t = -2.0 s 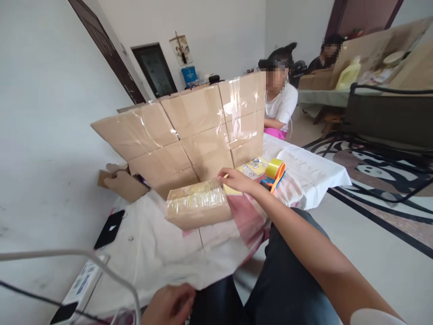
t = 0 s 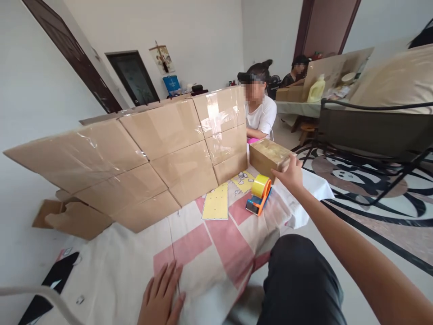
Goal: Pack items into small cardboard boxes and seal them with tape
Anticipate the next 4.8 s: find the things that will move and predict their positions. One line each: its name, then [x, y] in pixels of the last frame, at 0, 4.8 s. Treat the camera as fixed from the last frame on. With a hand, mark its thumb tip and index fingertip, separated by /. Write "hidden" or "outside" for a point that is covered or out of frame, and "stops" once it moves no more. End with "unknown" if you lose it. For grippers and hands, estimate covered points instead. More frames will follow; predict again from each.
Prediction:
small sealed cardboard box: [271, 158] [256, 152]
left hand: [178, 292]/[182, 267] outside
right hand: [271, 170]/[289, 153] outside

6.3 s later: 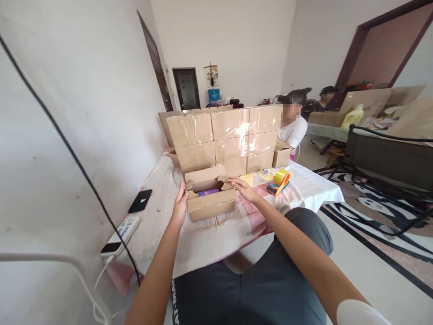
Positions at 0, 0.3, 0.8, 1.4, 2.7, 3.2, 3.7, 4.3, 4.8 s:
small cardboard box with taped flaps: [210, 196] [217, 200] [220, 200] [220, 199] [221, 200] [222, 201] [222, 200] stops
left hand: [188, 191]/[183, 183] [194, 194]/[194, 185] [194, 198]/[193, 190] [196, 195]/[192, 190] [219, 202]/[217, 191] [220, 202]/[218, 191] [221, 201]/[218, 191] stops
right hand: [232, 182]/[226, 181] [240, 182]/[233, 186] [244, 184]/[236, 184] [240, 185]/[240, 174] [259, 177]/[255, 175] [280, 180]/[285, 178] [280, 180]/[282, 182] [280, 180]/[280, 184] unknown

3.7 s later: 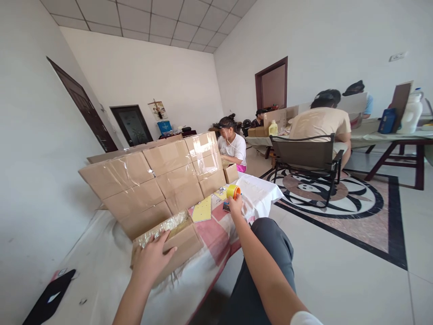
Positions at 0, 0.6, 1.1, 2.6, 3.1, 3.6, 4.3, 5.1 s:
orange and blue tape dispenser with yellow roll: [232, 197] [227, 200] hidden [218, 221] [218, 219] [225, 212] [222, 215] [222, 216]
left hand: [171, 245]/[168, 232] [174, 244]/[169, 232] [174, 242]/[169, 232] [213, 213]/[208, 205] [219, 222]/[217, 225] [227, 236]/[225, 249] [222, 239]/[221, 252] [220, 237]/[222, 249]

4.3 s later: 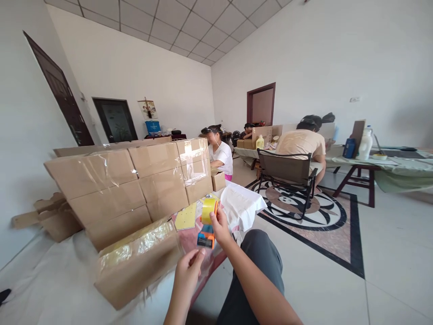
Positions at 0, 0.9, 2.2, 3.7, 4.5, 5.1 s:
orange and blue tape dispenser with yellow roll: [208, 222] [208, 223] [215, 220] [197, 232] [208, 220] [205, 218]
strip of clear tape: [203, 248] [203, 248] [207, 248] [191, 264] [197, 254] [177, 262]
left hand: [207, 248]/[205, 262] [205, 246]/[206, 259] [210, 256]/[209, 258] [191, 265]/[198, 268] [191, 263]/[198, 263] [175, 263]/[179, 261]
right hand: [211, 211]/[207, 209] [213, 211]/[208, 211] [212, 212]/[214, 211] [201, 217]/[201, 217] [213, 208]/[210, 206] [200, 216]/[202, 217]

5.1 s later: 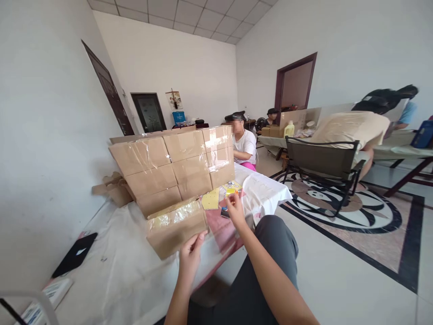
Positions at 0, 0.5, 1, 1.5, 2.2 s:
strip of clear tape: [206, 234] [206, 232] [193, 214] [173, 214] [178, 209]
left hand: [204, 235]/[207, 234] [205, 235]/[207, 232] [172, 227]/[169, 220] [177, 223]/[157, 207] [177, 228]/[175, 220]
right hand: [225, 200]/[226, 201] [206, 233]/[203, 234] [216, 206]/[216, 211] [172, 201]/[173, 204] [217, 174]/[219, 172]

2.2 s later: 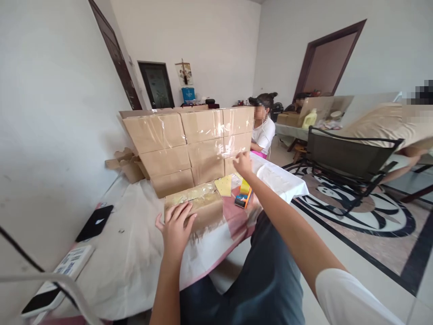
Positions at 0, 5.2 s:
right hand: [235, 163]/[236, 160] [227, 216]/[219, 202]

